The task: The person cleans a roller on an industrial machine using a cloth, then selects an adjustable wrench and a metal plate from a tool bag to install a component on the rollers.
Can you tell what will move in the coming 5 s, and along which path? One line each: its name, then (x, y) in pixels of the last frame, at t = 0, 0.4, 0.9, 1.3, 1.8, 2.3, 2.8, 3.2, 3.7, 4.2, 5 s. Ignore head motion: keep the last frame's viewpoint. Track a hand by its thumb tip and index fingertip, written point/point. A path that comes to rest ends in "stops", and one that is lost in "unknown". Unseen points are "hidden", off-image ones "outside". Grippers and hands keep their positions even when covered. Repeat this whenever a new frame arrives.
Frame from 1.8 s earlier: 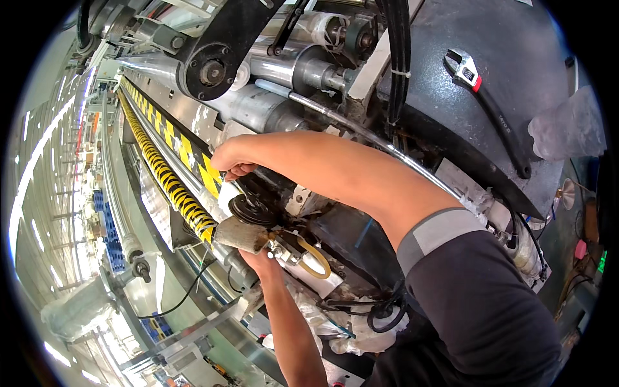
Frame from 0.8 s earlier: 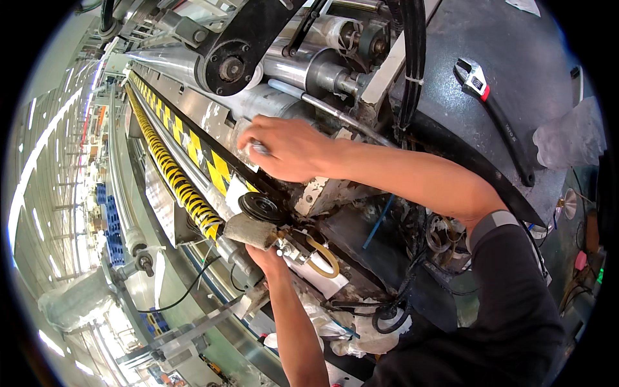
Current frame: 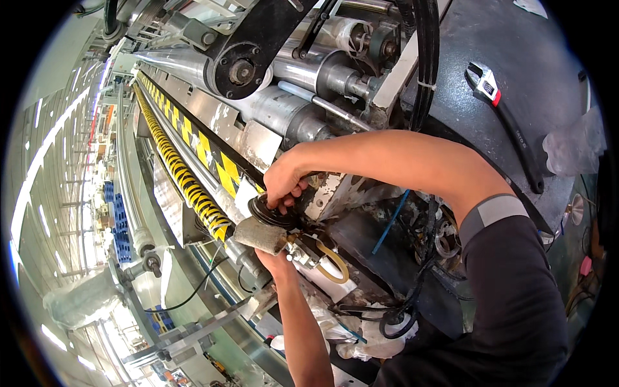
silver combination wrench: hidden hidden hidden (250, 179) (251, 190) (257, 196) (266, 199) (277, 202) (298, 208) (268, 181) (224, 186)
left hand: (271, 229)/(265, 224) (271, 229)/(262, 222) (273, 231)/(265, 222) (270, 232)/(262, 226) (270, 236)/(263, 228) (269, 235)/(263, 225) (268, 241)/(264, 232) (262, 239)/(263, 230) (275, 236)/(266, 228) stops
right hand: (273, 213)/(285, 214) (271, 213)/(283, 213) (269, 215)/(281, 211) (222, 130)/(247, 141) (232, 131)/(242, 142) (232, 142)/(240, 157) (213, 157)/(223, 178) (205, 163)/(215, 181) (287, 217)/(282, 216) (242, 121)/(250, 151) (213, 195)/(230, 204)

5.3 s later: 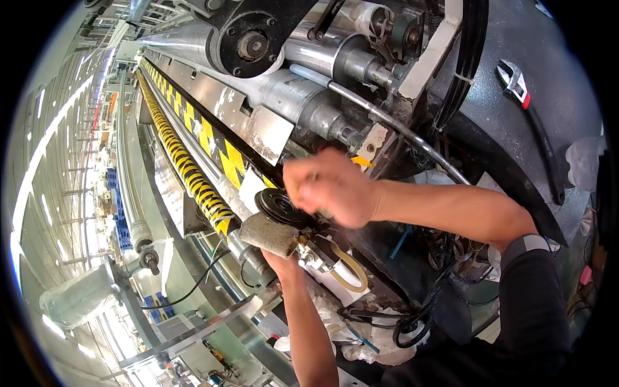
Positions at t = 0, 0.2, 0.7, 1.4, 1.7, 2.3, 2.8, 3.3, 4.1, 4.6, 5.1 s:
silver combination wrench: (314, 182) (262, 132) (274, 192) (283, 193) (290, 192) (290, 195) (282, 194) (350, 166) (500, 111) (492, 114) (492, 114)
left hand: (280, 229)/(268, 222) (276, 232)/(269, 224) (277, 229)/(269, 220) (261, 226)/(270, 217) (266, 220)/(276, 214) (267, 225)/(271, 215) (274, 224)/(276, 214) (274, 227)/(273, 217) (267, 214)/(284, 208) (277, 225)/(276, 216) (295, 227)/(280, 215)
right hand: (294, 188)/(310, 198) (249, 160)/(278, 169) (285, 199)/(290, 191) (290, 205)/(289, 194) (291, 205)/(298, 193) (296, 205)/(292, 196) (287, 207)/(294, 203) (298, 197)/(302, 185) (498, 171)/(498, 168) (285, 200)/(303, 196) (284, 208)/(294, 203)

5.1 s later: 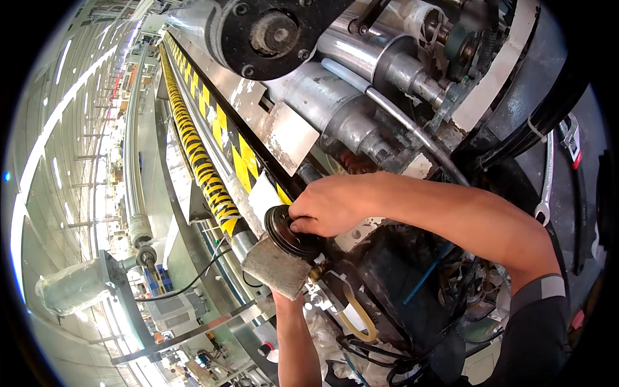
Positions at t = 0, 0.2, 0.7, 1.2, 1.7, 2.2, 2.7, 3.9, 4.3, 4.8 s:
adjustable wrench with black and red handle: (579, 188) (579, 188) (579, 188) (579, 188) (579, 188) (579, 188) (580, 190) (582, 201) stops
left hand: (307, 243)/(292, 226) (299, 244)/(288, 227) (291, 257)/(281, 240) (296, 258)/(286, 243) (283, 248)/(297, 240) (291, 247)/(297, 237) (298, 251)/(304, 242) (282, 246)/(295, 236) (270, 232)/(292, 231) (272, 239)/(284, 231)
right hand: (298, 227)/(310, 221) (301, 230)/(309, 222) (301, 230)/(306, 219) (301, 229)/(308, 221) (310, 217)/(316, 208) (408, 194)/(411, 176) (574, 183)/(586, 164) (476, 205)/(475, 193) (298, 210)/(312, 204) (296, 220)/(306, 214)

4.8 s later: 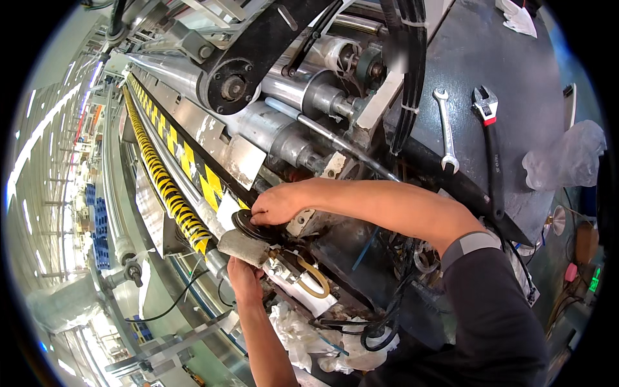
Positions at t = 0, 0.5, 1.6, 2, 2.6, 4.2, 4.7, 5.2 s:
left hand: (238, 247)/(247, 240) (240, 247)/(255, 247) (244, 237)/(261, 240) (253, 221)/(272, 227) (250, 220)/(270, 227) (256, 220)/(262, 215) (249, 221)/(266, 225) (255, 223)/(267, 224)
right hand: (255, 225)/(262, 222) (256, 219)/(268, 219) (274, 214)/(275, 210) (269, 195)/(276, 203) (268, 197)/(277, 201) (274, 190)/(279, 191) (273, 192)/(278, 193) (272, 193)/(275, 195)

